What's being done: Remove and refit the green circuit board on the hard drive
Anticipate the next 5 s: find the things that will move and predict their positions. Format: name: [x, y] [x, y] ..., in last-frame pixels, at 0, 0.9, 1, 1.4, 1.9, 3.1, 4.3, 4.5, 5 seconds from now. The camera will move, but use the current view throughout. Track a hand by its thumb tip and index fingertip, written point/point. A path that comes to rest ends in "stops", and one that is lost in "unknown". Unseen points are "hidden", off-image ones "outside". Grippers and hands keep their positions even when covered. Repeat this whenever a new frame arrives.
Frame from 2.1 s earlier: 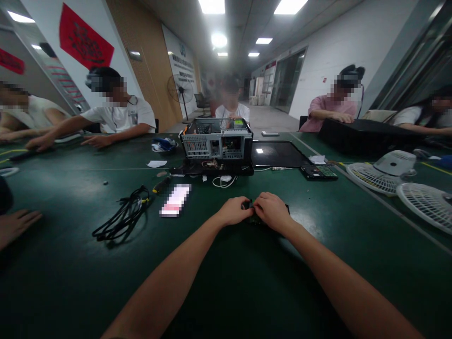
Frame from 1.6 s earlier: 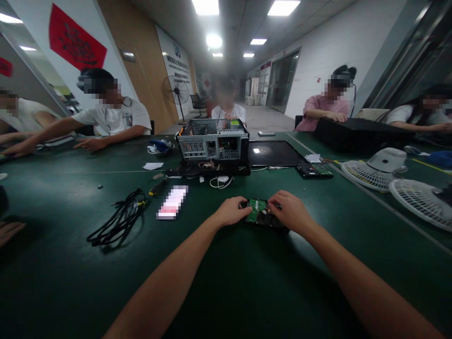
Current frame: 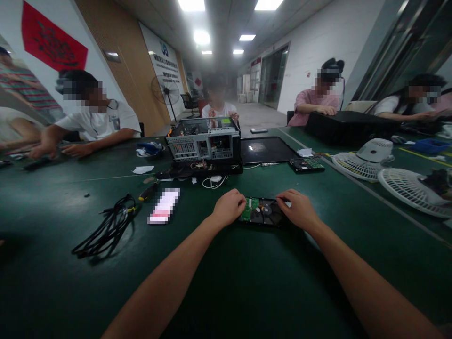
small dark-handled screwdriver: hidden [222, 221] [222, 221] [219, 209] [226, 178] [239, 186] [236, 187] [239, 189] [241, 189]
left hand: [245, 203]/[246, 204] [249, 208]/[245, 193] [250, 210]/[246, 194] [242, 202]/[238, 186] [235, 181]/[235, 169] [241, 186]/[243, 173] [249, 188]/[241, 182] [245, 184]/[244, 177] [240, 182]/[250, 177]
right hand: [279, 198]/[276, 199] [264, 218]/[260, 198] [261, 225]/[255, 203] [260, 227]/[249, 209] stops

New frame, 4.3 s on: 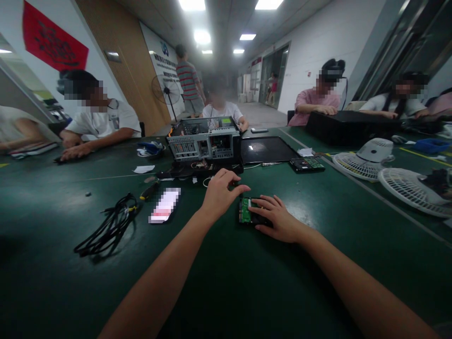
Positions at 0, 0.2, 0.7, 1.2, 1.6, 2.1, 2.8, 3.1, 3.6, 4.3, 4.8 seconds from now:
left hand: [249, 187]/[241, 182] [245, 184]/[244, 177] [240, 182]/[250, 177] [245, 184]/[244, 178] [242, 183]/[248, 175] [243, 183]/[242, 176] [244, 185]/[249, 176] [251, 189]/[244, 180] [243, 183]/[247, 175] [249, 187]/[244, 181] [242, 183]/[250, 176]

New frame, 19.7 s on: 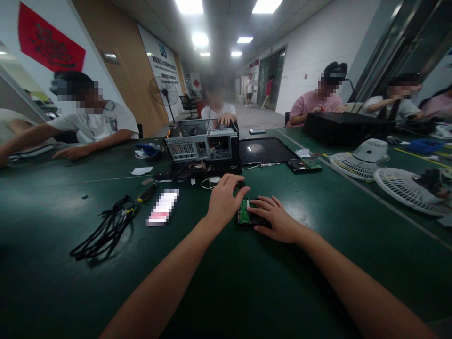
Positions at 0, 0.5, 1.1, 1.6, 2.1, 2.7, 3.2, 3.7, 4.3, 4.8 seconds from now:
right hand: [258, 227]/[247, 210] [258, 227]/[247, 209] [255, 228]/[247, 209] [259, 212]/[247, 208] [259, 213]/[247, 209] [258, 215]/[247, 209] stops

